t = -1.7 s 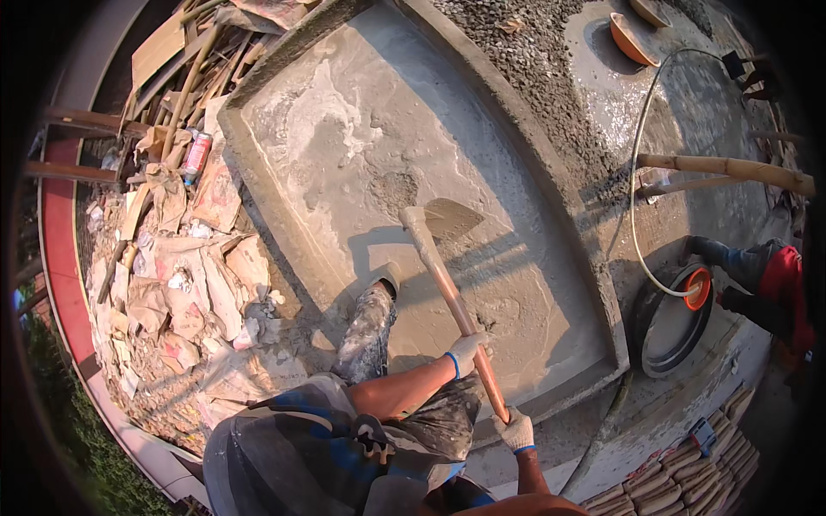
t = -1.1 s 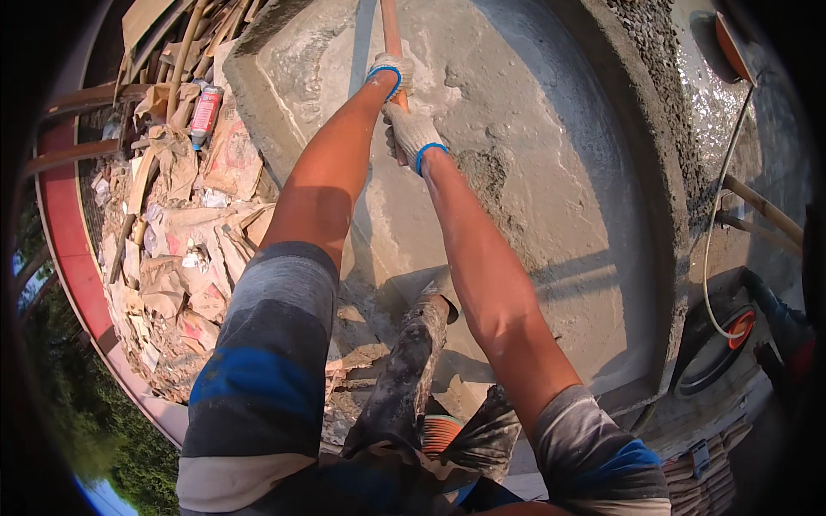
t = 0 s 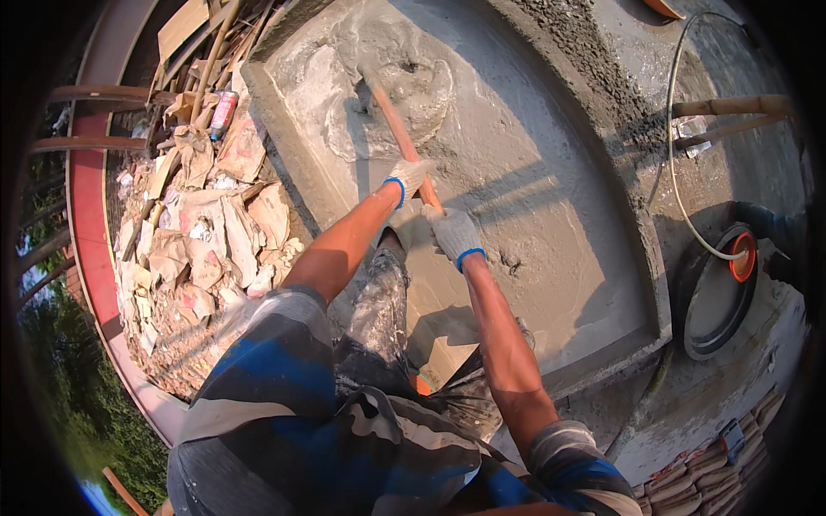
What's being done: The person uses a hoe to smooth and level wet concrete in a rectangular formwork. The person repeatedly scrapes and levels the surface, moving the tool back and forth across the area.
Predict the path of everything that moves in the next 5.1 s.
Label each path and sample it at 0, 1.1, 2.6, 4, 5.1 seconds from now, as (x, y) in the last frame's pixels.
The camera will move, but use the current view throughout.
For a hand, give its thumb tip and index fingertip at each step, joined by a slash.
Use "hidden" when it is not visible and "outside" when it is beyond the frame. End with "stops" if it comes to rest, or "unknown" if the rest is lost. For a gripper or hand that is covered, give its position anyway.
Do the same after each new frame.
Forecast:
wooden-handled hoe: (398, 129) (386, 88) (526, 321) (497, 214) (364, 208)
left hand: (431, 158)/(427, 168) (395, 84)/(394, 91) (542, 330)/(537, 336) (502, 214)/(499, 221) (376, 157)/(378, 167)
right hand: (425, 210)/(434, 230) (414, 228)/(427, 233) (522, 459)/(531, 454) (502, 341)/(504, 350) (522, 514)/outside

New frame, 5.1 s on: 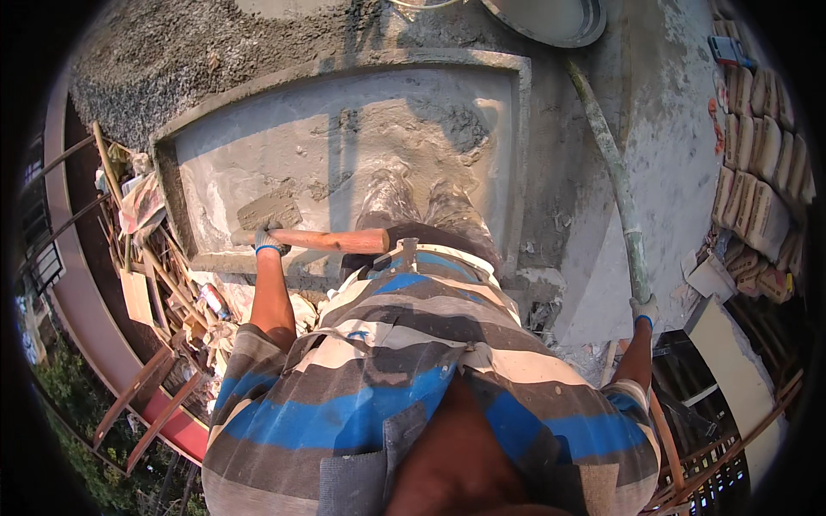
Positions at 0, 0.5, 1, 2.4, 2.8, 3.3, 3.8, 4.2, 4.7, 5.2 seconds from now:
wooden-handled hoe: (292, 237) (280, 247) (265, 225) (250, 265) (259, 269) (263, 234) (264, 194) (262, 192) (289, 264) (367, 329)
left hand: (271, 215)/(274, 217) (278, 262)/(279, 259) (278, 225)/(275, 220) (252, 277)/(251, 273) (262, 274)/(260, 269) (270, 234)/(269, 230) (282, 182)/(281, 176) (278, 171)/(280, 166) (278, 252)/(281, 247) (359, 336)/(361, 333)
right hand: (633, 305)/(655, 298) (633, 302)/(656, 297) (629, 300)/(651, 291) (631, 300)/(653, 288) stops

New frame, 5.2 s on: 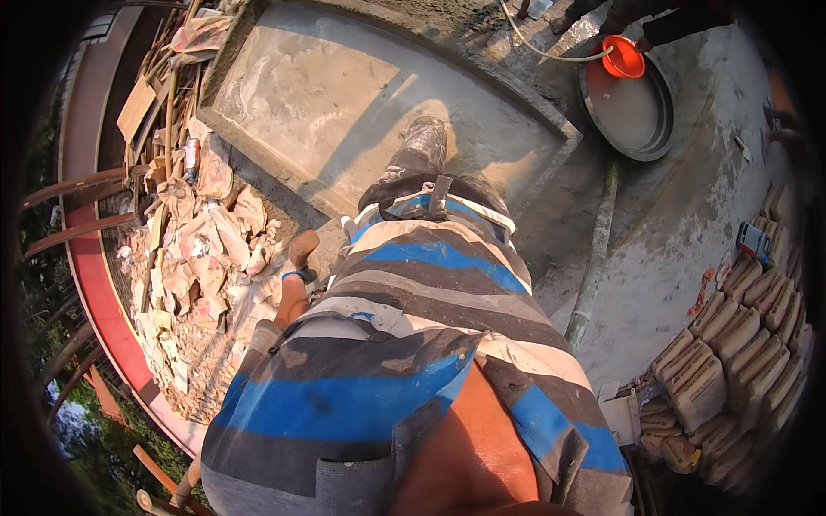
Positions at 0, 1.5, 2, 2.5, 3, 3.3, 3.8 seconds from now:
wooden-handled hoe: (301, 254) (297, 261) (317, 185) (274, 72) (278, 48) (273, 68) (324, 78)
left hand: (291, 256)/(294, 255) (271, 237)/(274, 240) (293, 159)/(294, 163) (271, 61)/(276, 66) (293, 56)/(292, 65) (283, 79)/(279, 85) (338, 91)/(335, 97)
right hand: (549, 363)/(573, 364) (602, 101)/(604, 97) (384, 116)/(392, 127) (285, 85)/(295, 92) (275, 65)/(277, 72) (282, 80)/(284, 87) (336, 99)/(338, 108)

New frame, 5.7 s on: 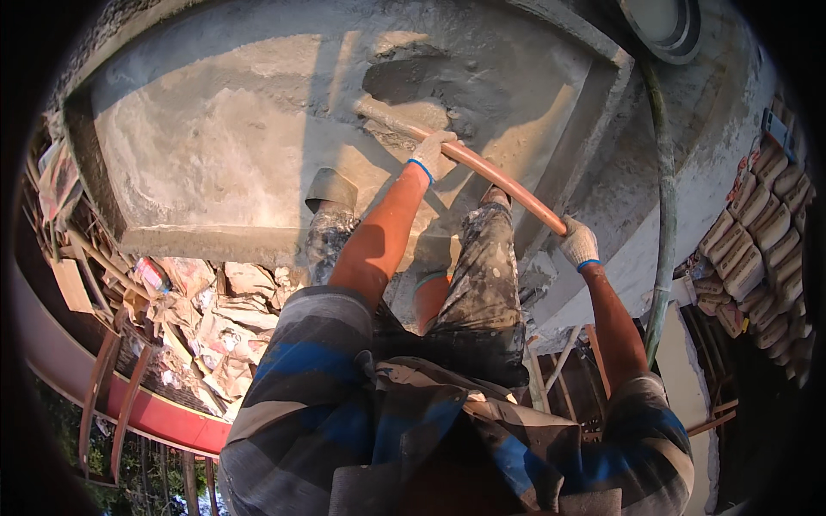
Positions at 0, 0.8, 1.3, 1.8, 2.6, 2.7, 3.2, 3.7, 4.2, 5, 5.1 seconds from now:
wooden-handled hoe: (448, 148) (399, 158) (526, 191) (429, 143) (195, 114) (205, 104) (312, 96) (465, 145) (356, 127) (177, 131) (174, 138)
left hand: (451, 133)/(454, 135) (378, 133)/(380, 136) (553, 188)/(551, 190) (452, 144)/(450, 139) (217, 101)/(226, 107) (231, 91)/(240, 99) (334, 89)/(329, 102) (455, 127)/(456, 132) (354, 114)/(356, 118) (205, 122)/(197, 136) (200, 131)/(194, 143)
right hand: (560, 234)/(562, 222) (503, 226)/(506, 209) (630, 280)/(630, 270) (556, 215)/(557, 202) (237, 142)/(250, 135) (248, 130)/(262, 129) (403, 160)/(410, 162) (577, 217)/(582, 208) (482, 188)/(490, 177) (221, 158)/(241, 155) (211, 171)/(230, 170)

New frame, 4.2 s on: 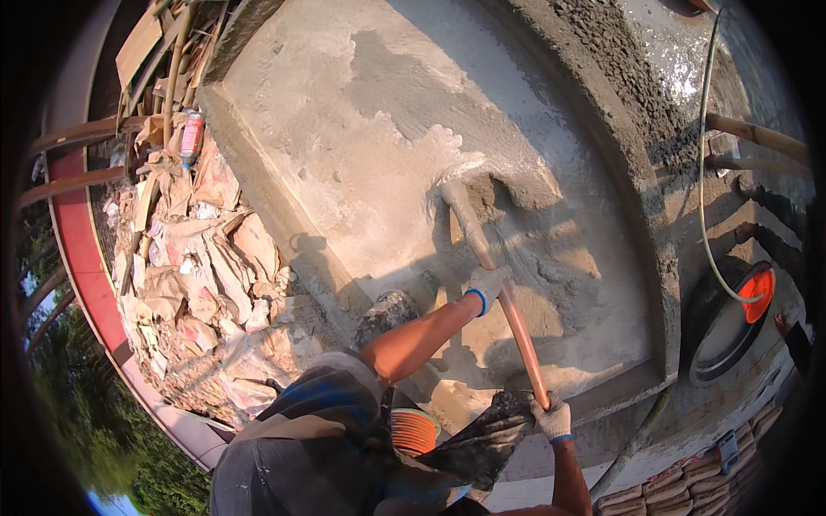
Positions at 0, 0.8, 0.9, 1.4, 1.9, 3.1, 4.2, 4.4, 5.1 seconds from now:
wooden-handled hoe: (497, 281) (376, 92) (370, 95) (446, 192) (534, 357) (395, 156) (447, 205) (471, 260) (535, 365)
left hand: (508, 273)/(502, 273) (397, 115)/(375, 113) (386, 117)/(367, 115) (453, 237)/(448, 230) (533, 313)/(529, 316) (400, 136)/(398, 140) (459, 214)/(449, 221) (473, 276)/(463, 266) (544, 352)/(542, 351)
right hand: (532, 407)/(541, 402) (386, 173)/(398, 190) (370, 174)/(381, 193) (459, 296)/(464, 304) (553, 452)/(557, 445) (460, 267)/(475, 267) (468, 301)/(473, 309) (503, 364)/(506, 370) (569, 465)/(576, 461)

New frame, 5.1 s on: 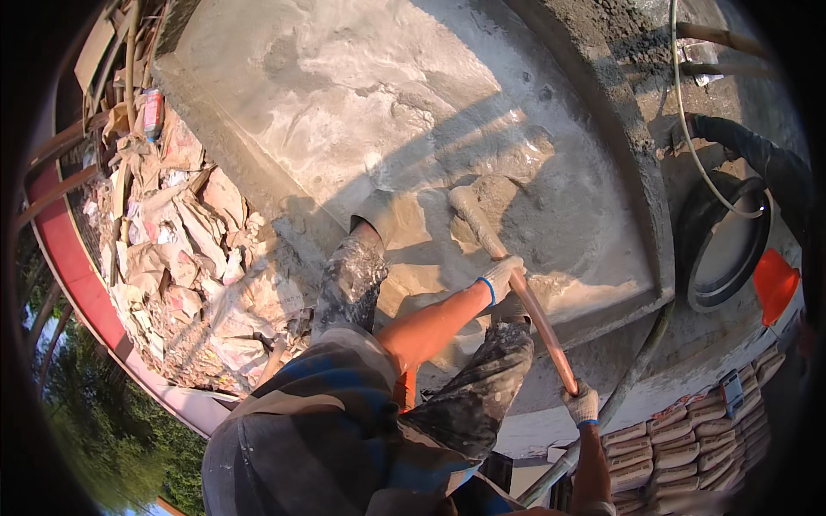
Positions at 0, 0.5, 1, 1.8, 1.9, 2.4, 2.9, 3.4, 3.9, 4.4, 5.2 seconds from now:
wooden-handled hoe: (512, 275) (395, 146) (247, 51) (369, 127) (409, 148) (517, 274) (430, 192) (285, 79) (247, 71) (390, 144) (512, 289)
left hand: (520, 259)/(519, 259) (394, 126)/(395, 128) (265, 50)/(259, 57) (400, 149)/(392, 154) (431, 158)/(423, 164) (525, 258)/(525, 260) (437, 180)/(439, 185) (287, 58)/(289, 62) (273, 84)/(268, 91) (411, 147)/(402, 152) (518, 275)/(516, 277)
right hand: (563, 391)/(571, 387) (466, 269)/(479, 267) (270, 136)/(287, 137) (408, 217)/(419, 222) (447, 245)/(452, 250) (565, 395)/(577, 386) (506, 321)/(516, 315) (343, 176)/(361, 173) (262, 131)/(280, 139) (435, 244)/(450, 251) (578, 386)/(585, 380)

